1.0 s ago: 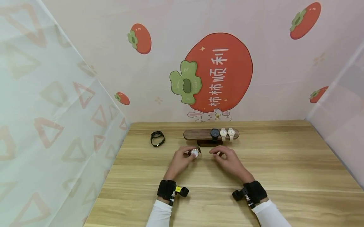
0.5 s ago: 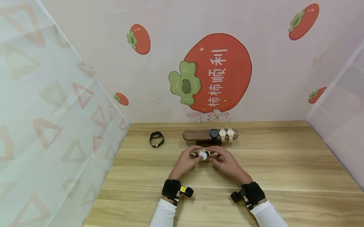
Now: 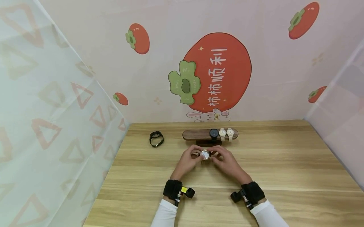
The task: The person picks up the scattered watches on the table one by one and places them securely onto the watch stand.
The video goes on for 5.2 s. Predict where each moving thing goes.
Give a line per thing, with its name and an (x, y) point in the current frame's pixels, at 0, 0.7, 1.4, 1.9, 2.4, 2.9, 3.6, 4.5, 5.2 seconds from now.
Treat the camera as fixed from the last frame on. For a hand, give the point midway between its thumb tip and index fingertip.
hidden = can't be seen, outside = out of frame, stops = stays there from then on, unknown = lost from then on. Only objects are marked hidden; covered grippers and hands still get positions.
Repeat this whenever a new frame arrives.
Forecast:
right hand: (206, 155) (207, 155) (208, 154) (209, 154) (207, 154) (207, 155) (208, 155) (235, 133) (232, 134)

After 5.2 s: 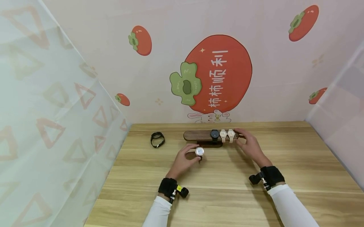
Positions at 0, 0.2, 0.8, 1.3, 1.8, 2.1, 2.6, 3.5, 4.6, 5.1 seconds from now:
white-faced watch with dark strap: (200, 152) (196, 151) (187, 147) (184, 144) (182, 141) (182, 138) (184, 136) (186, 135) (191, 135) (195, 135)
left hand: (197, 152) (194, 151) (185, 147) (181, 144) (180, 142) (180, 139) (182, 136) (183, 136) (188, 136) (193, 136)

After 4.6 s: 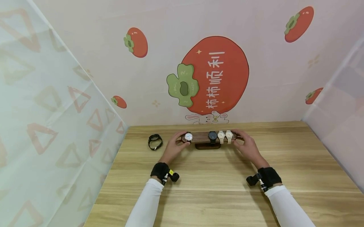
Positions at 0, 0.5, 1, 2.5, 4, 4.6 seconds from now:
white-faced watch with dark strap: (189, 137) (193, 137) (193, 137) (197, 137) (202, 137) (203, 137)
left hand: (186, 138) (191, 138) (190, 138) (195, 139) (199, 138) (200, 138)

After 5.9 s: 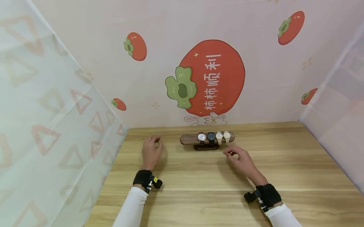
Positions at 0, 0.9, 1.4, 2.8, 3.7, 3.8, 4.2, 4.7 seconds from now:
chunky black sports watch: hidden (155, 143) (156, 144) (170, 151) (190, 155) (193, 154) (202, 153) (205, 153)
left hand: (158, 139) (147, 142) (147, 145) (162, 151) (182, 154) (185, 154) (194, 152) (198, 151)
right hand: (223, 154) (218, 163) unknown

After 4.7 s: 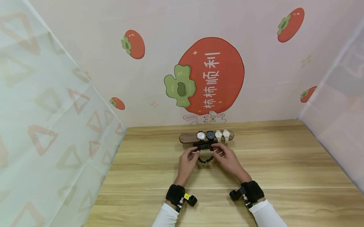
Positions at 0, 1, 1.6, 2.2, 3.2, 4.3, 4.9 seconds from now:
right hand: (209, 150) (210, 148) (207, 149) (206, 150) (204, 153) (222, 141) (229, 135)

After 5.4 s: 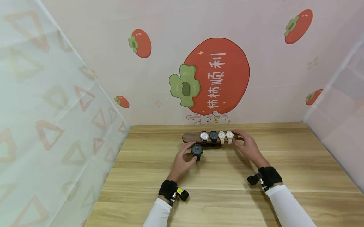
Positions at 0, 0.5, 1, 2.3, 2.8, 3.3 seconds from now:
chunky black sports watch: (197, 151) (185, 146) (179, 142) (186, 136) (188, 136) (191, 136)
left hand: (194, 150) (182, 146) (176, 142) (183, 136) (184, 136) (188, 136)

